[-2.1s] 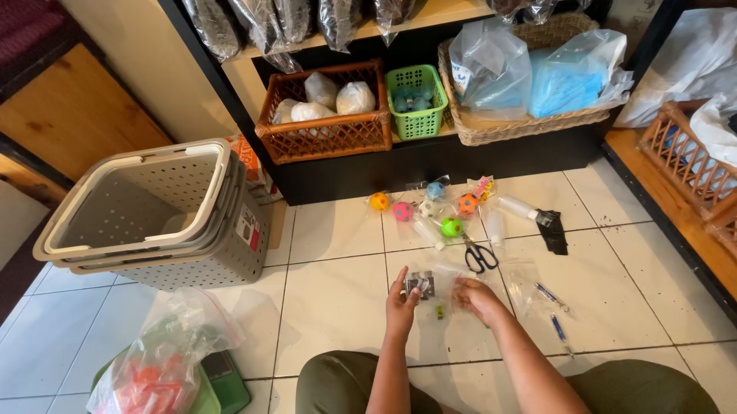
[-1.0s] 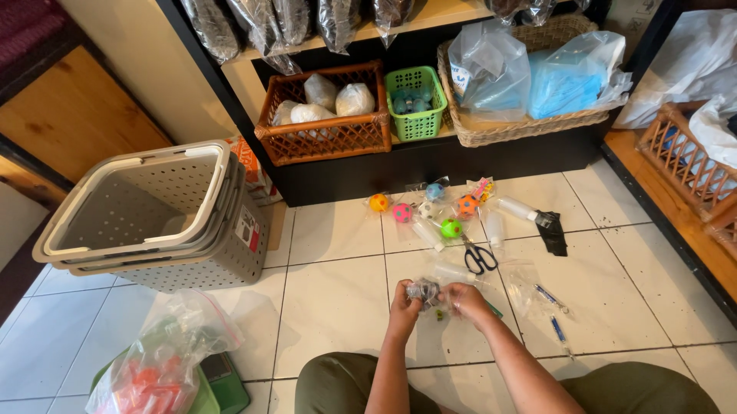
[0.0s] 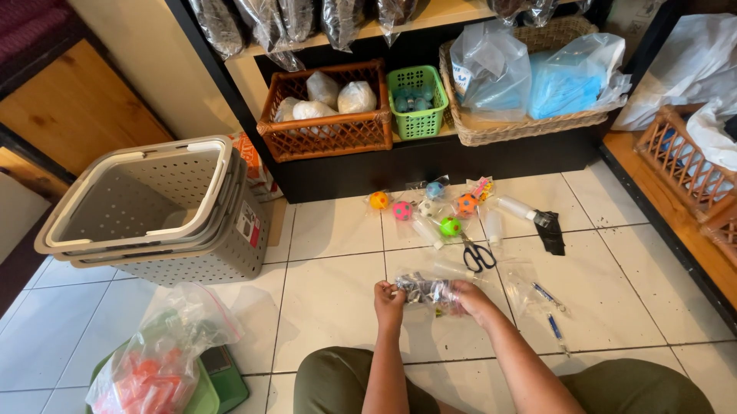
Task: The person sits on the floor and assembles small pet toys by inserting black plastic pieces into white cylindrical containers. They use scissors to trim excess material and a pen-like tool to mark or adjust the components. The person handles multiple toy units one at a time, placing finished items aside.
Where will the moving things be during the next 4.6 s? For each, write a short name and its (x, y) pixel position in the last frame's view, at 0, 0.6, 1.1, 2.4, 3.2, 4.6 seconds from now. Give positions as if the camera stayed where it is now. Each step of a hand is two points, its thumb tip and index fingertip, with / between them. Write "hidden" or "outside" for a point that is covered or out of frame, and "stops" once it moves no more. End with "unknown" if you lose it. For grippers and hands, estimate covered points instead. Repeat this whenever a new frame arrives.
small clear zip bag of black labels: (424, 290) (372, 288) stops
black printed labels with white backs: hidden (451, 268) hidden (440, 289) (437, 297) (436, 300)
left hand: (402, 289)/(391, 285) (372, 297)/(351, 303) (414, 292)/(424, 286) (427, 297)/(433, 297) (430, 298)/(431, 292) (420, 294)/(423, 287)
right hand: (444, 290)/(440, 289) (458, 275)/(463, 274) (430, 304)/(435, 296) (443, 291)/(441, 281) (438, 297)/(438, 296) (439, 295)/(430, 290)

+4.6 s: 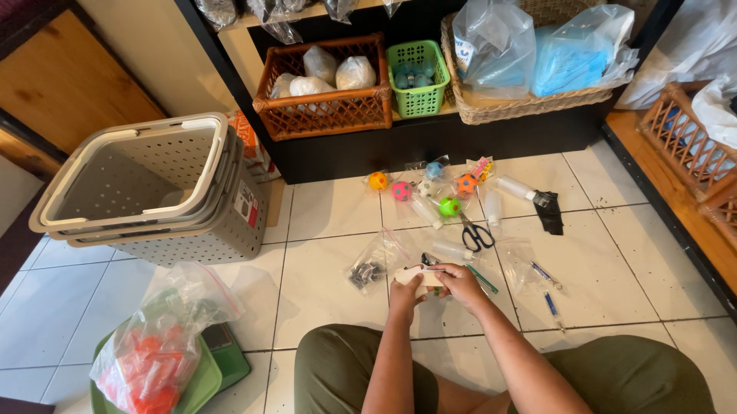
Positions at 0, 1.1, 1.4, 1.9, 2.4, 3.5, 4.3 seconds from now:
black printed labels with white backs: (434, 279) (429, 275) (436, 275) (436, 265) (447, 289) (454, 279) (435, 281)
left hand: (418, 273)/(421, 267) (425, 278)/(423, 272) (429, 281)/(427, 268) (427, 275)/(424, 268) (422, 272)/(423, 273) (428, 287)/(431, 277) (435, 278)/(431, 272)
right hand: (437, 274)/(429, 270) (430, 272)/(427, 270) (436, 273)/(436, 273) (440, 268)/(441, 269) (439, 277)/(431, 273) (454, 278)/(453, 274) (442, 276)/(433, 276)

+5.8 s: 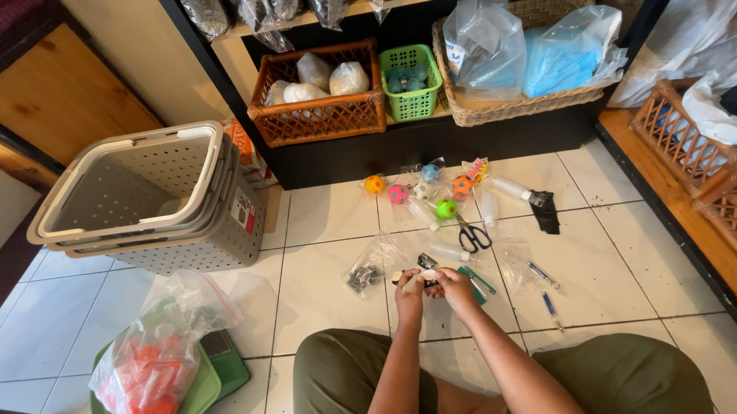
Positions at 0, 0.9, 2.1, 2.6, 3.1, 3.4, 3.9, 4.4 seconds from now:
right hand: (438, 273)/(431, 272) (437, 273)/(437, 266) (431, 278)/(434, 271) (441, 270)/(437, 266) (437, 278)/(429, 272) (438, 279)/(426, 275) (439, 280)/(424, 276) (431, 283)/(432, 288)

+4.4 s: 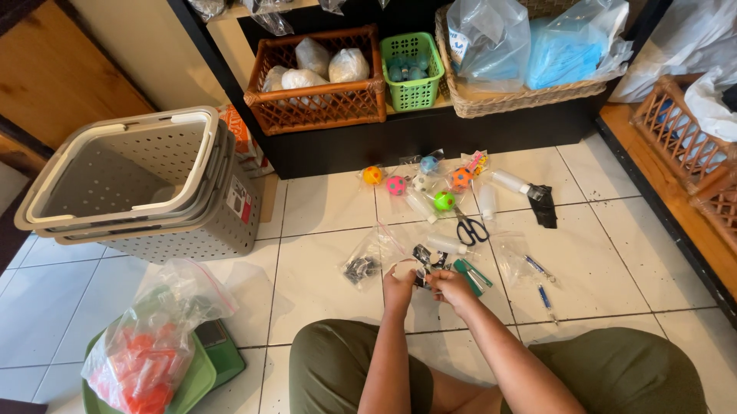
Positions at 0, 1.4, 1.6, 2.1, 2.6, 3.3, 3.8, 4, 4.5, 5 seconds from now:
black printed labels with white backs: (424, 279) (440, 258) stops
cream paper sheet: (404, 270) (387, 295) stops
white plastic bottle in clear wrapper: (446, 244) (446, 244) (446, 244) (435, 256) (435, 269) (437, 294) (435, 304) stops
left hand: (414, 270)/(412, 263) (420, 269)/(417, 254) (423, 268)/(420, 256) (432, 270)/(433, 236) (446, 278)/(430, 251) (440, 287)/(434, 277) (426, 276)/(427, 273) (432, 278)/(431, 273) (436, 286)/(437, 278) (432, 279)/(431, 278)
right hand: (428, 276)/(428, 281) (457, 249)/(457, 230) (450, 257)/(451, 234) (438, 266)/(435, 241) (451, 259)/(449, 260) (450, 265)/(448, 268) (441, 271)/(442, 264) (438, 275)/(436, 266) (440, 275)/(440, 274) (462, 258)/(458, 260)

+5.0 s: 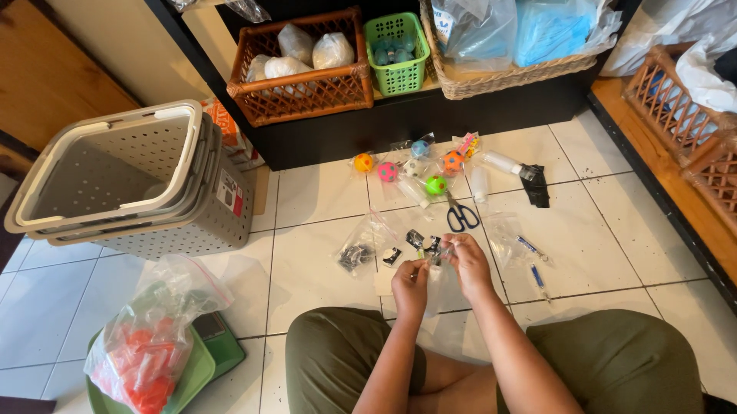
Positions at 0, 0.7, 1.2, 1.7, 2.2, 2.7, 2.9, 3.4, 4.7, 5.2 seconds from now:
white plastic bottle in clear wrapper: (432, 290) (425, 282) (426, 288) (422, 286) (422, 287) (425, 294) (423, 295) (422, 293) (416, 306) (345, 250)
left hand: (426, 264)/(426, 263) (414, 260)/(414, 261) (415, 259)/(412, 262) (404, 261)/(405, 265) (407, 264)/(408, 264) (416, 268)/(414, 259) (415, 267)/(415, 262) (413, 268)/(416, 263) (409, 285)/(402, 264) (334, 263)/(316, 263)
right hand: (456, 242)/(452, 244) (425, 261)/(421, 251) (430, 257)/(419, 260) (423, 261)/(415, 257) (417, 266)/(411, 263) (424, 262)/(418, 262) (424, 263)/(418, 264) (426, 265)/(421, 265) (415, 270)/(415, 266) (447, 256)/(447, 253)

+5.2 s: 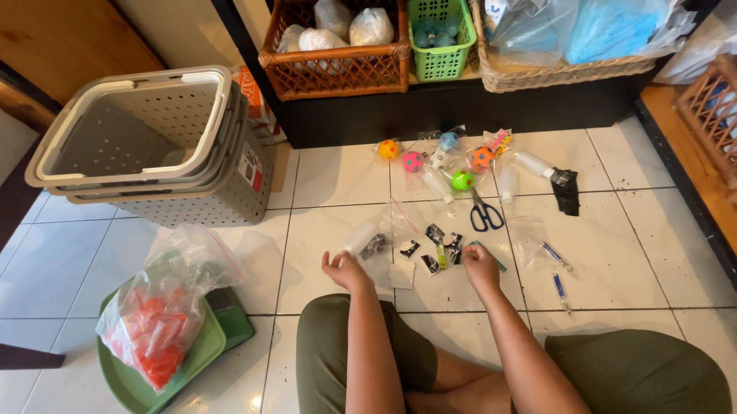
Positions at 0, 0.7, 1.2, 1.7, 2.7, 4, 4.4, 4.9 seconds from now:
white plastic bottle in clear wrapper: (360, 239) (339, 246) stops
white plastic bottle in clear wrapper: (436, 184) (436, 184) (439, 187) (440, 247) (449, 260) (450, 275) (450, 284) (452, 284)
left hand: (349, 251)/(330, 249) (386, 248)/(358, 235) (393, 250)/(373, 220) (443, 261)/(434, 229) (462, 265)/(450, 248) (441, 256)/(441, 254) (447, 260)/(448, 259) (454, 264)/(454, 262)
right hand: (465, 256)/(465, 252) (445, 208)/(463, 183) (456, 207)/(460, 202) (453, 239)/(448, 237) (480, 245)/(470, 235) (458, 253)/(459, 249) (452, 262)/(452, 252) (460, 258)/(462, 256)

